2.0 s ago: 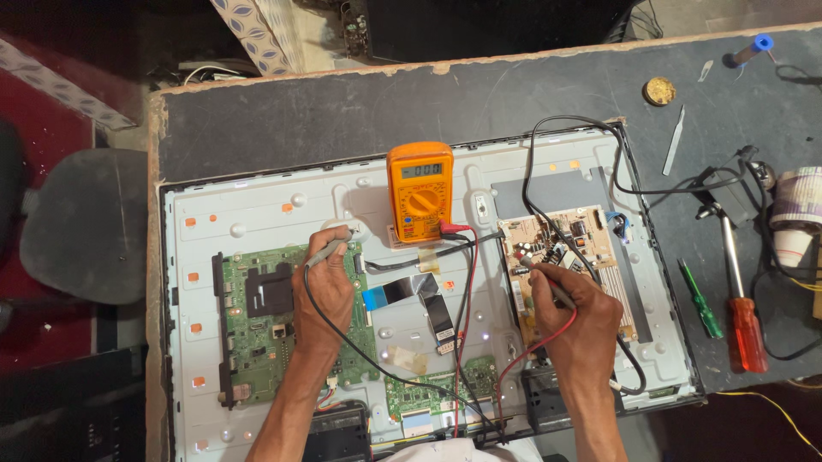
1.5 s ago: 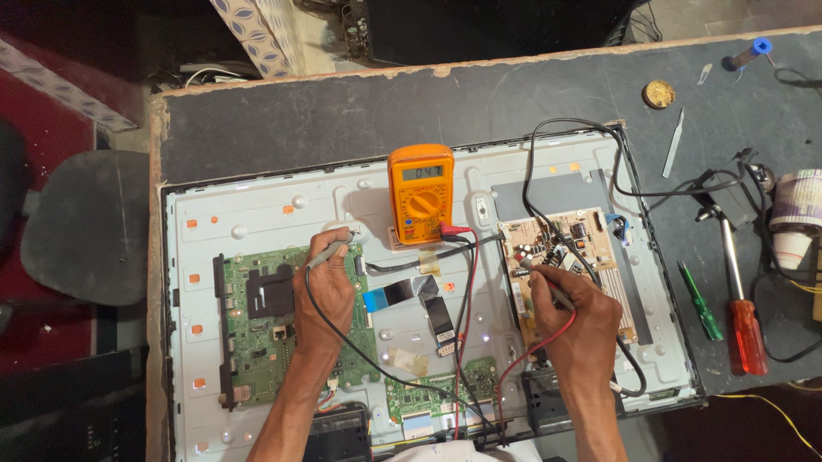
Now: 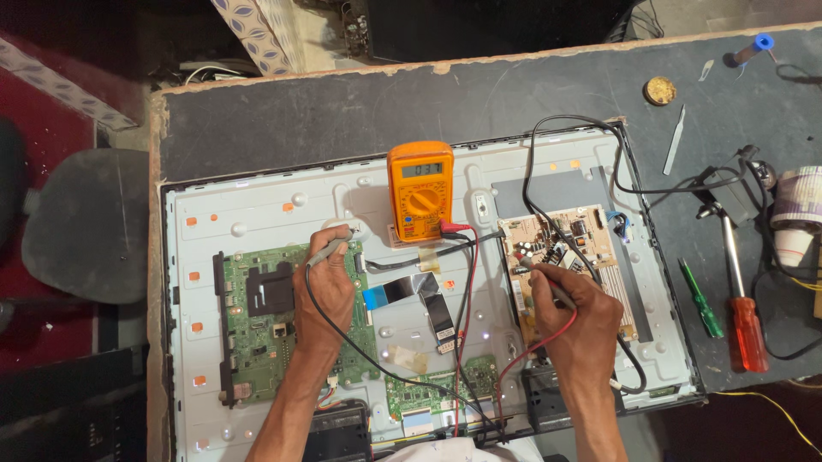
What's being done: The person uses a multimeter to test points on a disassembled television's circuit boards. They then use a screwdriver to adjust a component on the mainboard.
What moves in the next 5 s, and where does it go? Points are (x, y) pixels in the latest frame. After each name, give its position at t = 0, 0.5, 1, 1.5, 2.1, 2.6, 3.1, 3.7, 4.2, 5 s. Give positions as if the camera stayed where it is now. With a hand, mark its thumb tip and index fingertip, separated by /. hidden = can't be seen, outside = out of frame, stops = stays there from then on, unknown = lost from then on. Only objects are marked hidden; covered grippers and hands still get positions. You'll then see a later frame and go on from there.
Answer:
grey multimeter probe with red lead: (552, 285) (552, 287) (552, 289) (556, 302) (419, 434) outside outside outside (333, 458) (333, 446)
grey multimeter probe with black lead: (326, 250) (327, 249) (329, 251) (328, 252) (335, 403) (337, 419) (253, 418) outside (288, 461) (285, 461)
left hand: (340, 242)/(343, 231) (339, 243)/(344, 232) (343, 242)/(345, 233) (341, 244)/(345, 233) (350, 393)/(342, 381) (349, 411)/(340, 399) (279, 407)/(287, 392) outside/(347, 429) (313, 442)/(311, 420) (311, 441)/(309, 416)
right hand: (538, 275)/(541, 265) (537, 276)/(541, 266) (538, 277)/(542, 267) (543, 287)/(546, 277) (419, 440)/(411, 429) outside outside outside (438, 318)/(450, 293) (461, 239)/(457, 223)

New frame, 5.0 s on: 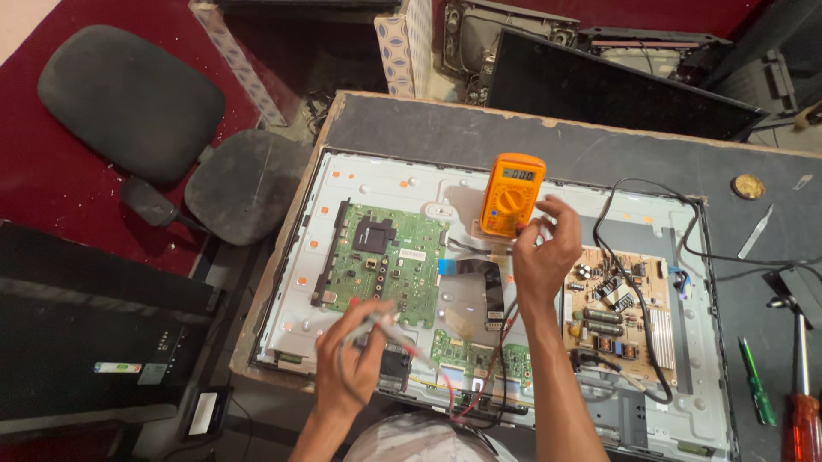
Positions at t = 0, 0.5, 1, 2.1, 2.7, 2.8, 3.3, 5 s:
grey multimeter probe with red lead: (396, 334) (475, 307) (486, 339) (534, 231) (535, 232) (531, 252) (497, 271) (534, 291)
grey multimeter probe with black lead: (358, 331) (446, 292) (473, 322) (544, 227) (544, 230) (540, 250) (498, 265) (534, 308)
left hand: (380, 325)/(386, 304) (448, 310)/(458, 235) (428, 325)/(462, 249) (515, 161)/(526, 142) (505, 163)/(524, 135) (486, 163)/(502, 118) (377, 228)/(385, 201) (294, 270)/(282, 229)
right hand: (533, 220)/(535, 204) (448, 317)/(451, 265) (462, 318)/(463, 297) (518, 215)/(532, 208) (515, 209)/(526, 212) (513, 237)/(520, 241) (491, 271)/(493, 242) unknown

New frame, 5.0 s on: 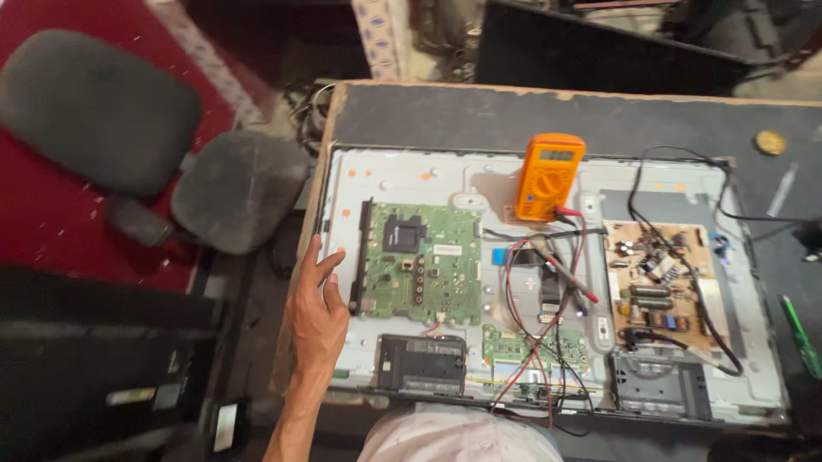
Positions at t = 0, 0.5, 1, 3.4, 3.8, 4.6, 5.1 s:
left hand: (331, 278)/(316, 237) (356, 321)/(347, 286) (397, 319)/(403, 302) (500, 362)/(498, 334) (473, 339)/(467, 298) (373, 298)/(373, 262) (444, 268)/(448, 233)

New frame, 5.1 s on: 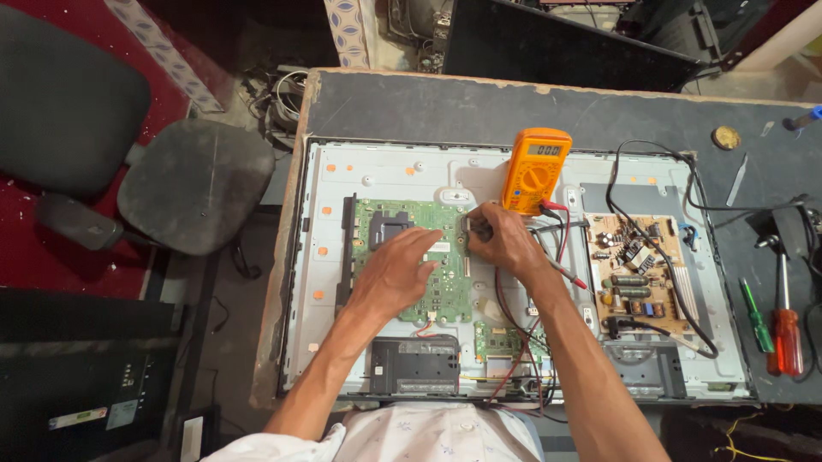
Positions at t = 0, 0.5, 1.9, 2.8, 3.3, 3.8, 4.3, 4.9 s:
large red-handled screwdriver: (785, 321) (785, 321) (785, 321) hidden hidden hidden (494, 327) (485, 325)
left hand: (435, 265)/(438, 231) (434, 268)/(437, 238) (425, 267)/(427, 244) (355, 276)/(351, 244) (330, 307)/(328, 265) (348, 310)/(350, 269) (467, 325)/(479, 305) (462, 322)/(476, 307)
right hand: (469, 236)/(474, 220) (470, 231)/(473, 215) (467, 231)/(474, 218) (759, 323)/(772, 325) unknown

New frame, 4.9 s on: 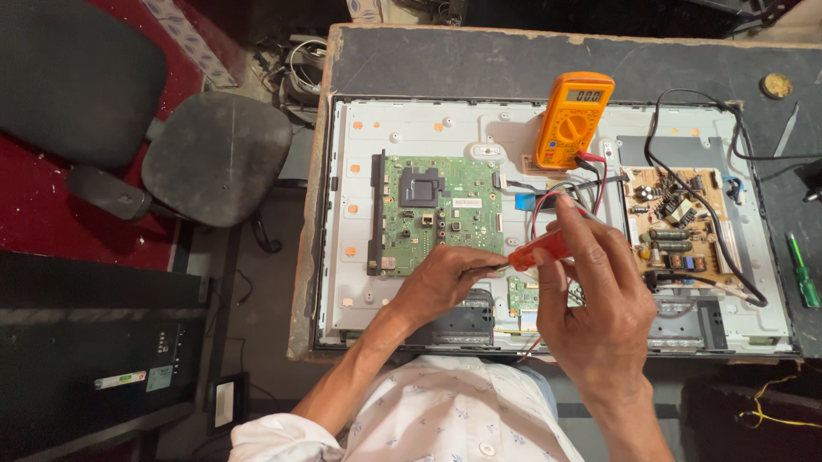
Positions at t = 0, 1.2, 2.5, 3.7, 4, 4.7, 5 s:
right hand: (542, 248)/(563, 199) (504, 262)/(510, 206) (519, 255)/(527, 206) (518, 255)/(535, 195) (514, 253)/(525, 197) (511, 262)/(528, 203) (514, 252)/(526, 208)

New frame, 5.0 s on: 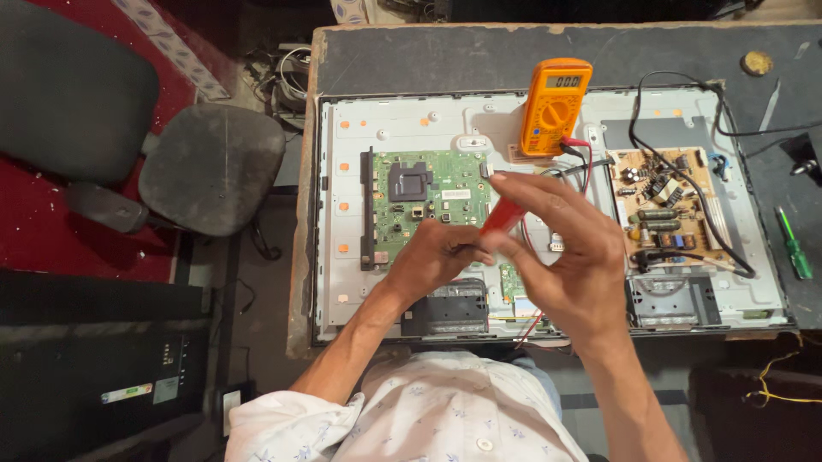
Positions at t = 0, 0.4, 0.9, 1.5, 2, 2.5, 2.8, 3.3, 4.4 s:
large red-handled screwdriver: (497, 223) (501, 234) (510, 241) (516, 243) (506, 237) (506, 221) (512, 229) (518, 248) outside
left hand: (487, 254)/(496, 243) (490, 262)/(501, 244) (479, 266)/(504, 253) (494, 265)/(506, 255) (499, 265)/(503, 251) (489, 263)/(491, 240) (464, 268)/(478, 254) (455, 269)/(472, 262) (589, 236)/(607, 226)
right hand: (496, 236)/(504, 191) (515, 221)/(503, 212) (590, 180)/(500, 223) (600, 190)/(510, 213) (555, 187)/(501, 211) (479, 228)/(496, 187) (489, 244)/(528, 169) (473, 255)/(490, 235) (762, 313)/(777, 281)

